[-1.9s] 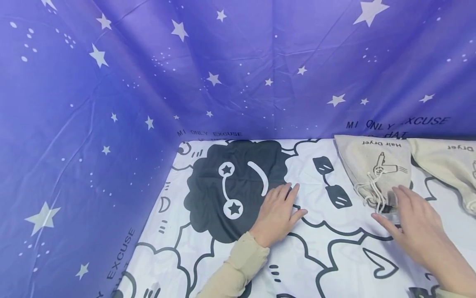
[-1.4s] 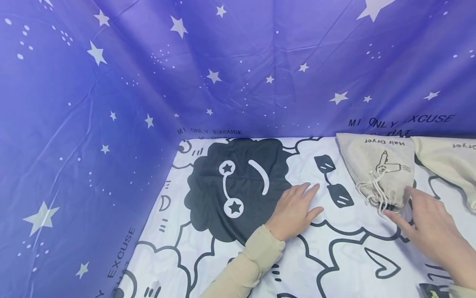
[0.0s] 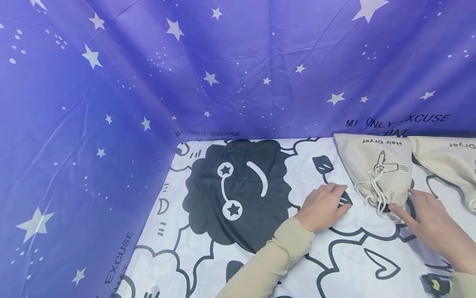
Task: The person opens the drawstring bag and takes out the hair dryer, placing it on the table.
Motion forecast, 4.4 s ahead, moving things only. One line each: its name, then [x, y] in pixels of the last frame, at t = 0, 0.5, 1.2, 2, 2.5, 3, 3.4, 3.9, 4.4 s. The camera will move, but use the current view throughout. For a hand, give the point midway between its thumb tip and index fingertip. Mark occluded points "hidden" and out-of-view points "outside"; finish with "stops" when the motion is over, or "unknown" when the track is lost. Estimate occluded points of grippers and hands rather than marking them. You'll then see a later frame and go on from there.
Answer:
beige drawstring hair dryer bag: [377, 166] [377, 166] [377, 166] [377, 166] [376, 164] [375, 163] [373, 163] [364, 165] [357, 165]
left hand: [356, 196] [364, 197] [376, 201] [386, 204] [388, 205] [385, 197] [384, 200] [378, 201] [372, 201]
right hand: [410, 196] [409, 194] [401, 201] [400, 203] [397, 203] [394, 196] [391, 197] [385, 197] [379, 196]

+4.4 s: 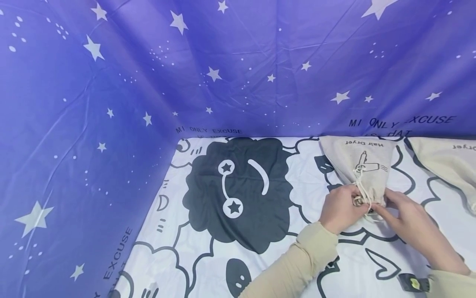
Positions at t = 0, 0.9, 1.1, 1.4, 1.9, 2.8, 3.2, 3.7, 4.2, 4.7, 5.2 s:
beige drawstring hair dryer bag: [360, 166] [339, 165] [337, 165] [333, 166] [324, 165] [308, 166] [300, 167] [291, 166] [285, 166] stops
left hand: [374, 202] [356, 200] [354, 200] [348, 200] [340, 200] [324, 201] [316, 202] [305, 199] [294, 199] stops
right hand: [381, 197] [363, 195] [361, 195] [356, 194] [345, 195] [329, 196] [319, 196] [308, 193] [303, 192] [304, 198] [307, 199]

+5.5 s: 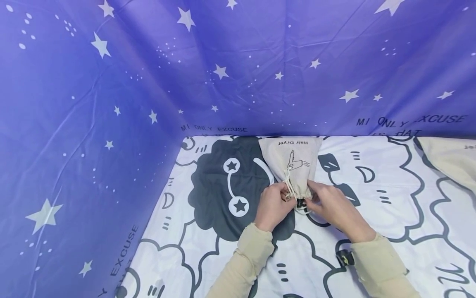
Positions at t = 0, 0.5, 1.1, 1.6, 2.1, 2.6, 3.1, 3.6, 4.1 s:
left hand: [299, 198] [298, 198] [299, 195] [293, 195] [292, 195] [289, 192] [288, 195] stops
right hand: [314, 198] [317, 191] [320, 189] [323, 191] [320, 190] [320, 189] [327, 190] stops

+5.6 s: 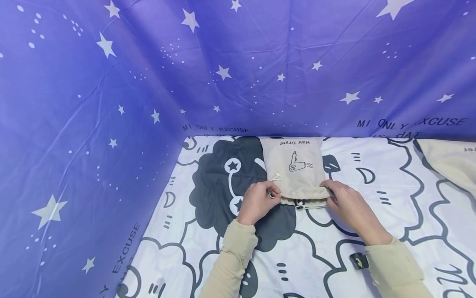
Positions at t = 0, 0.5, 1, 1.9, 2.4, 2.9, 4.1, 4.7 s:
left hand: [286, 196] [288, 195] [281, 193] [280, 192] [276, 192] [273, 193] [266, 181] [270, 185]
right hand: [332, 192] [328, 190] [330, 190] [328, 192] [335, 192] [338, 192] [325, 196] [317, 184]

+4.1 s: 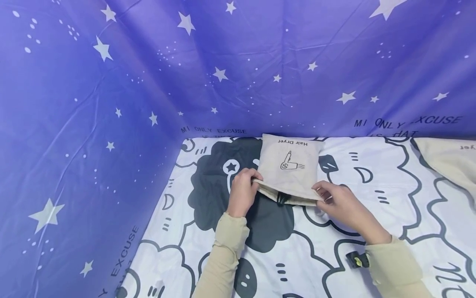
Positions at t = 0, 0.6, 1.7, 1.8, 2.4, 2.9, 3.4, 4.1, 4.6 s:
black hair dryer: [283, 198] [283, 198] [271, 196] [272, 196] [271, 196] [259, 191] [256, 192] [251, 195] [248, 193]
left hand: [264, 181] [268, 186] [288, 209] [289, 210] [288, 206] [278, 202] [275, 204] [267, 203] [265, 202]
right hand: [323, 196] [314, 184] [324, 149] [325, 149] [325, 148] [324, 150] [324, 152] [334, 150] [331, 147]

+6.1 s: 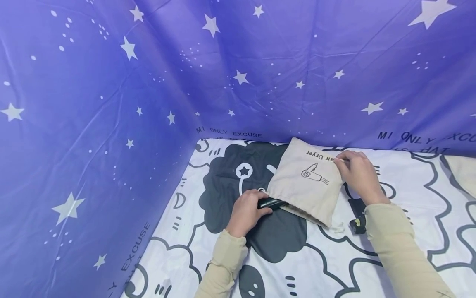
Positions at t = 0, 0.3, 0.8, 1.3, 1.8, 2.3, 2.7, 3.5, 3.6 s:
black hair dryer: [269, 203] [270, 202] [269, 204] [274, 203] [286, 203] [286, 206] stops
right hand: [344, 159] [350, 156] [349, 157] [345, 159] [351, 153] [347, 163] [352, 160] [352, 158] [355, 161]

